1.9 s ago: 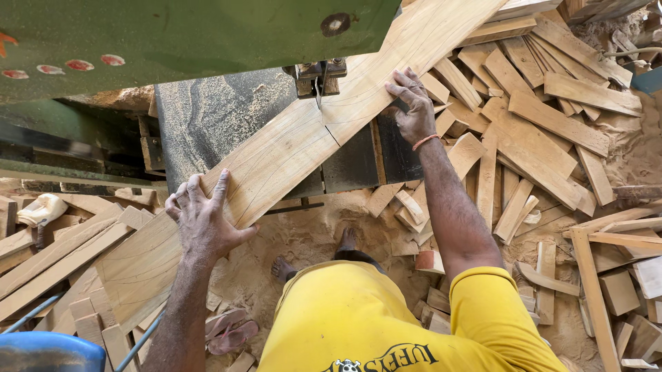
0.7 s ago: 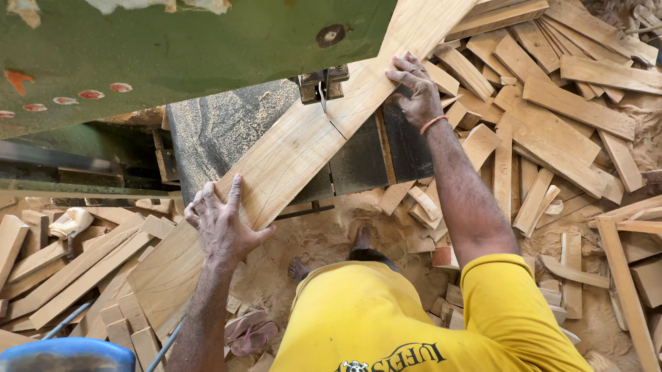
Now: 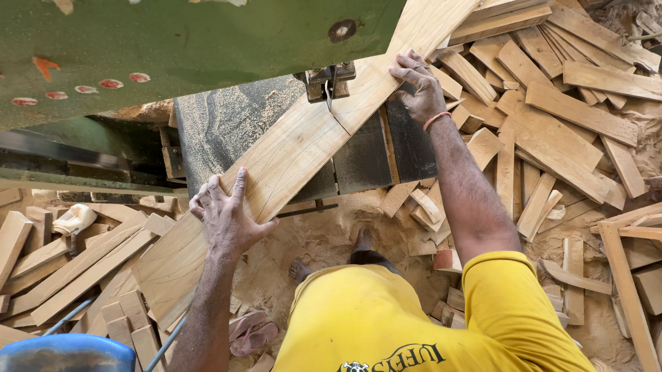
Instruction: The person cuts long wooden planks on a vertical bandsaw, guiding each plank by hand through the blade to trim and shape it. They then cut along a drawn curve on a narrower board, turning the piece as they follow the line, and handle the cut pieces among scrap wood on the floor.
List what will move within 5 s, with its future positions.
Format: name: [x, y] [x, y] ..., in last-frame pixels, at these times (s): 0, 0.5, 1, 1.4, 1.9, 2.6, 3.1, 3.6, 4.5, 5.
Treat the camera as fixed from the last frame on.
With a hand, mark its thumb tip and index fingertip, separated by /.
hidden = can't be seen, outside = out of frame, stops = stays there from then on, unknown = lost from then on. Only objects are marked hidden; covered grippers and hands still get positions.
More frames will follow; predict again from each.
light wooden plank: [329, 120] [328, 119] [335, 110] [331, 108] [336, 105] [342, 99] [346, 94] [348, 94] [362, 111] [388, 112]
left hand: [274, 228]/[241, 171] [271, 226]/[240, 168] [272, 223]/[241, 165] [274, 219]/[244, 159] [267, 216]/[242, 154] [256, 202]/[237, 138] [252, 195]/[235, 129] [249, 191]/[233, 124] [257, 230]/[239, 164] [196, 265]/[140, 228]
right hand: [384, 93]/[381, 65] [385, 93]/[382, 64] [392, 94]/[388, 59] [395, 101]/[367, 40] [399, 104]/[370, 35] [399, 106]/[375, 33] [401, 111]/[379, 36] [397, 114]/[380, 38] [397, 136]/[380, 63] [393, 158]/[393, 94]

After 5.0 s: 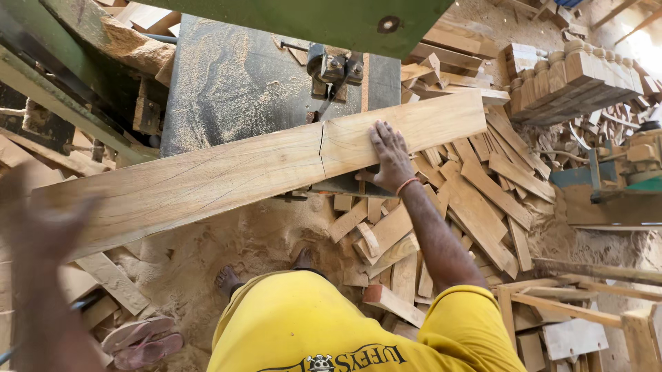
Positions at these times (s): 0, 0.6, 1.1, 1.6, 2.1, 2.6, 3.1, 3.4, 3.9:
light wooden plank: [362, 139] [403, 130] [404, 131] [404, 126] [399, 131] [400, 129] [402, 129] [403, 128] [371, 160]
longer wooden plank section: [186, 190] [155, 186] [197, 221] [214, 225] [218, 228] [218, 241] [193, 256] [194, 260] [199, 252]
left hand: [134, 229]/[81, 173] outside [113, 323]/[96, 303] [151, 336]/[127, 307] [175, 346]/[151, 320] [159, 357]/[151, 334] [135, 366]/[112, 343] [135, 354]/[125, 337] [129, 355]/[127, 341]
right hand: [357, 180]/[371, 126] [350, 171]/[368, 128] [354, 171]/[372, 128] [373, 176]/[377, 143] [362, 173]/[365, 161] [323, 176]/[361, 134] [345, 136]/[351, 130] [346, 121]/[353, 100] [322, 194]/[328, 167]

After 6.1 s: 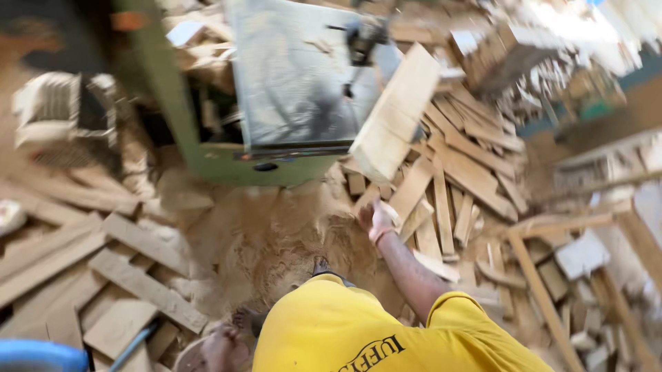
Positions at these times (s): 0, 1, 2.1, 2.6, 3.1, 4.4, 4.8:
light wooden plank: [397, 114] [379, 173] [373, 194] [370, 188] [379, 177] [375, 170] [375, 171]
left hand: [229, 302]/[235, 309] [339, 231]/[338, 226] [367, 263]/[358, 252] [364, 224]/[348, 215] [353, 143]/[337, 120] [355, 140]/[333, 117] [355, 137]/[332, 115]
right hand: [381, 187]/[366, 191] [384, 252]/[384, 238] [405, 275]/[396, 262] [420, 255]/[408, 246] [438, 247]/[422, 233] [431, 238]/[426, 233] [430, 238]/[426, 234]

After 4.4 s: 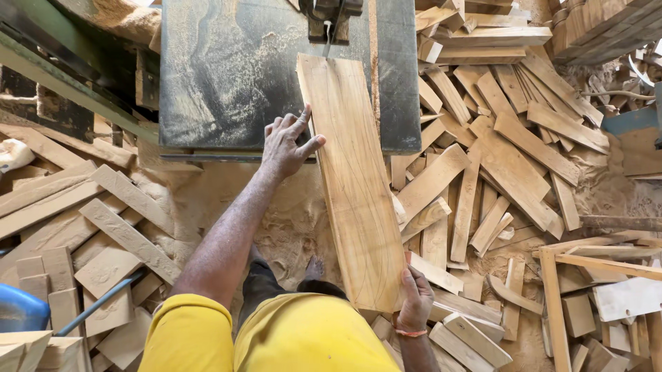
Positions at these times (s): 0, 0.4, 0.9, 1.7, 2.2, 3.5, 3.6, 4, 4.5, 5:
light wooden plank: [352, 181] [352, 181] [352, 178] [353, 172] [354, 170] [348, 163] [348, 163] [347, 158] [347, 153] [348, 149]
left hand: [326, 142]/[306, 106] [326, 139]/[306, 103] [325, 136]/[306, 101] [326, 132]/[308, 98] [324, 126]/[307, 92] [317, 118]/[300, 84] [317, 118]/[300, 84] [316, 112]/[301, 78] [318, 106]/[302, 74] [318, 102]/[303, 68]
right hand: [408, 273]/[405, 265] [408, 272]/[406, 265] [408, 267]/[407, 262] [410, 258]/[409, 254] [409, 254]/[408, 251] [399, 247]/[398, 245] [399, 246]/[398, 244] [397, 242]/[397, 239] [398, 238]/[396, 236] [396, 235]/[395, 233]

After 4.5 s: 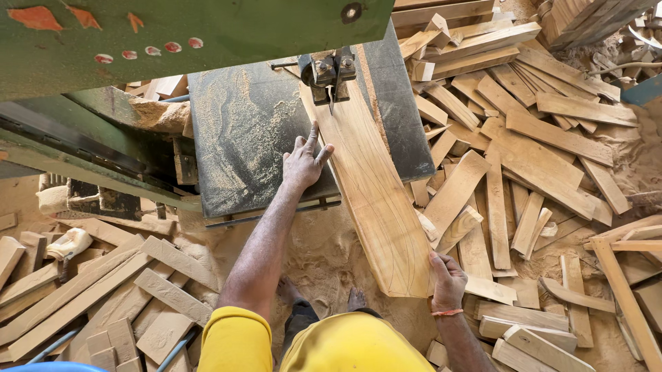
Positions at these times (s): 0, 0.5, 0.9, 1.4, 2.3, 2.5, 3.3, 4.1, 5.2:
light wooden plank: [367, 184] [367, 180] [362, 177] [366, 168] [361, 170] [361, 170] [356, 169] [352, 163] [345, 160]
left hand: [333, 148]/[313, 123] [332, 145]/[313, 118] [331, 140]/[312, 113] [342, 182]/[322, 147] [339, 172]/[320, 141] [338, 172]/[319, 140] [331, 167]/[319, 142] [323, 163]/[316, 143] [318, 167]/[310, 145]
right hand: [435, 256]/[433, 254] [432, 254]/[431, 252] [428, 252]/[427, 250] [427, 245]/[424, 244] [406, 247]/[403, 229] [404, 245]/[400, 230] [393, 240]/[390, 227] [385, 238]/[382, 228] [373, 232]/[371, 221]

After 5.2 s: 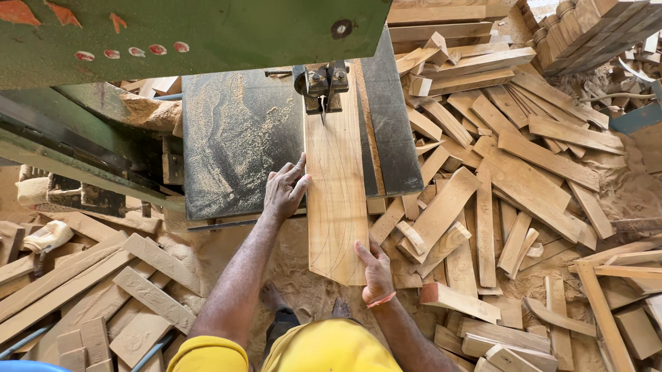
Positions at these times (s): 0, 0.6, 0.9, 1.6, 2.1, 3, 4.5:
light wooden plank: [335, 170] [334, 166] [334, 164] [331, 159] [329, 156] [327, 150] [325, 142]
right hand: [358, 244]/[358, 233] [357, 239]/[357, 227] [354, 235]/[356, 224] [353, 229]/[356, 216] [350, 223]/[352, 212] [348, 213]/[350, 202] [344, 197]/[347, 188]

